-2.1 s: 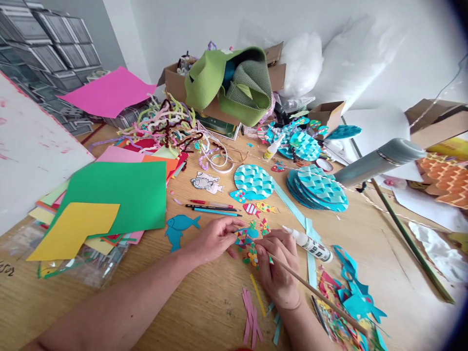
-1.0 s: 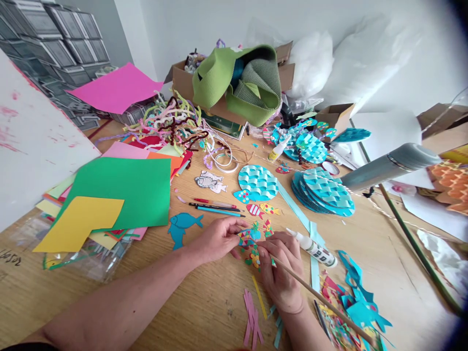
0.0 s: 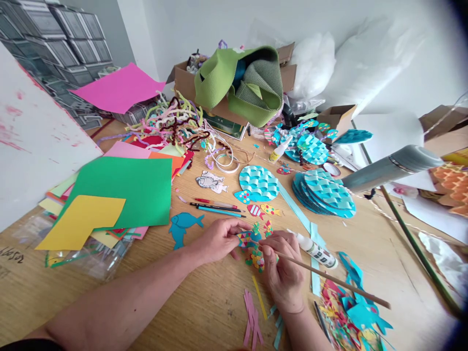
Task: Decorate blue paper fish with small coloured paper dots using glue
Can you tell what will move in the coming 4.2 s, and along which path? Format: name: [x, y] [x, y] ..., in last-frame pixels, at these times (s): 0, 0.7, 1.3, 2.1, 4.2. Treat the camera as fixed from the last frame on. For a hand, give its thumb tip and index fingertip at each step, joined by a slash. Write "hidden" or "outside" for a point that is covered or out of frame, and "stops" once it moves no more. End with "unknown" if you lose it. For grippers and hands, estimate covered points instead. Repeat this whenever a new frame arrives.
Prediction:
long thin wooden stick: [322, 274] [327, 277] [329, 283] [338, 294] [442, 331]
left hand: [241, 244]/[254, 230] [242, 242]/[254, 230] [240, 242]/[253, 230] [241, 239]/[253, 229] [245, 226]/[249, 226]
right hand: [265, 247]/[259, 248] [266, 247]/[259, 247] [267, 248]/[259, 247] [273, 250]/[265, 245] [407, 302]/[353, 273]

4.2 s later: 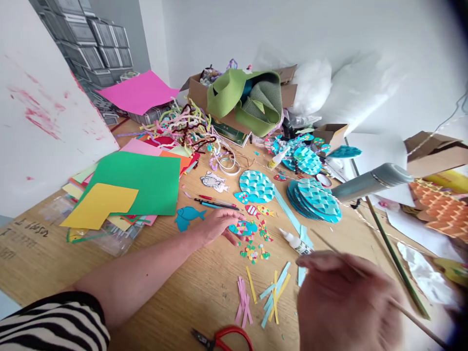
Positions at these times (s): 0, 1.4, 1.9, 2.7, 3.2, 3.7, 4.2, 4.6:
long thin wooden stick: [380, 290] [327, 276] [325, 277] [322, 270] [309, 266] [310, 267] [307, 263] [306, 263]
left hand: [243, 220]/[247, 222] [251, 232]/[250, 225] [246, 230]/[250, 224] [243, 227]/[249, 221] [242, 227]/[248, 222] [245, 228]/[250, 223] [244, 223]/[246, 219] [242, 225]/[247, 221]
right hand: [361, 272]/[326, 254] [284, 253]/[273, 254] [284, 251]/[272, 249] [283, 248]/[273, 247] [273, 246]/[265, 242] [274, 245]/[269, 241] [269, 244]/[263, 240] [268, 244]/[262, 240]

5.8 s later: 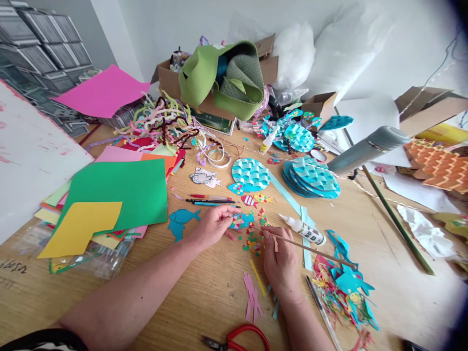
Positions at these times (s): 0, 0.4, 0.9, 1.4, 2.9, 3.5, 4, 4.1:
long thin wooden stick: [307, 248] [312, 252] [307, 247] [314, 252] [313, 240] [310, 274] [302, 269] [302, 268]
right hand: [266, 234]/[260, 232] [268, 235]/[261, 233] [266, 234]/[259, 233] [270, 234]/[262, 234] [274, 231]/[267, 232] [263, 242]/[254, 240] stops

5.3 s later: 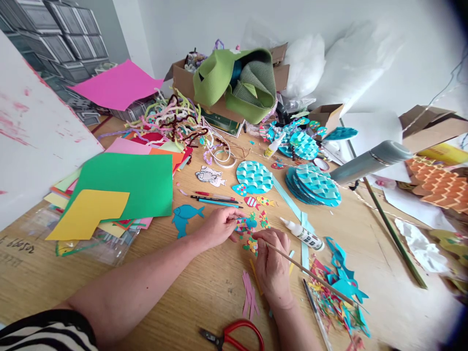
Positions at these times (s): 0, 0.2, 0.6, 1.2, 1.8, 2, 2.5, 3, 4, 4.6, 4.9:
long thin wooden stick: [301, 267] [301, 267] [302, 270] [300, 268] [298, 275] [296, 273] [288, 274] [315, 288] [308, 287] [313, 288] [276, 263]
left hand: [239, 222]/[247, 218] [239, 222]/[247, 218] [240, 222]/[247, 218] [240, 222]/[248, 218] [241, 223]/[249, 217] [245, 227]/[252, 219] [252, 232]/[252, 226] [258, 228]/[251, 223] [256, 226]/[250, 220] [256, 226]/[250, 220] [252, 226]/[251, 221]

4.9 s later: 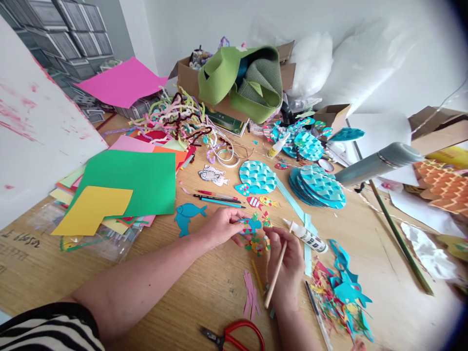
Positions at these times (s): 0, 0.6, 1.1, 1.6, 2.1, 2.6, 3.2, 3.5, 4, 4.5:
long thin wooden stick: [279, 264] [271, 261] [276, 265] [272, 265] [272, 266] [273, 266] [272, 266] [276, 265] [293, 263] [345, 230]
left hand: [255, 227]/[254, 221] [253, 234]/[258, 226] [251, 233]/[257, 226] [251, 238]/[257, 226] [250, 237]/[257, 224] [249, 238]/[257, 224] [248, 238]/[258, 225] [250, 235]/[255, 222] [246, 225]/[249, 216] [243, 217]/[243, 210]
right hand: [273, 236]/[272, 232] [256, 238]/[265, 232] [261, 235]/[267, 233] [259, 236]/[266, 236] [259, 237]/[266, 236] [260, 237]/[268, 236] [259, 237]/[266, 237] [262, 236]/[271, 237] [289, 236]/[287, 226] [303, 216]/[288, 218]

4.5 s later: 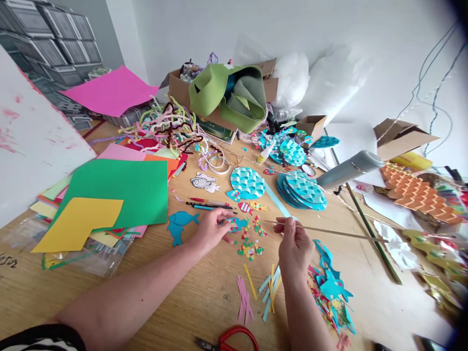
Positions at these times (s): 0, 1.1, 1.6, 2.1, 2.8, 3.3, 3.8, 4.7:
long thin wooden stick: [325, 231] [292, 230] [304, 238] [291, 229] [288, 226] [289, 228] [303, 229] [290, 248]
right hand: [290, 219]/[276, 222] [263, 225]/[256, 229] [270, 227]/[261, 229] [264, 226]/[257, 229] [261, 225]/[255, 229] [262, 225]/[257, 229] [271, 224]/[262, 229] [253, 235]/[246, 237]

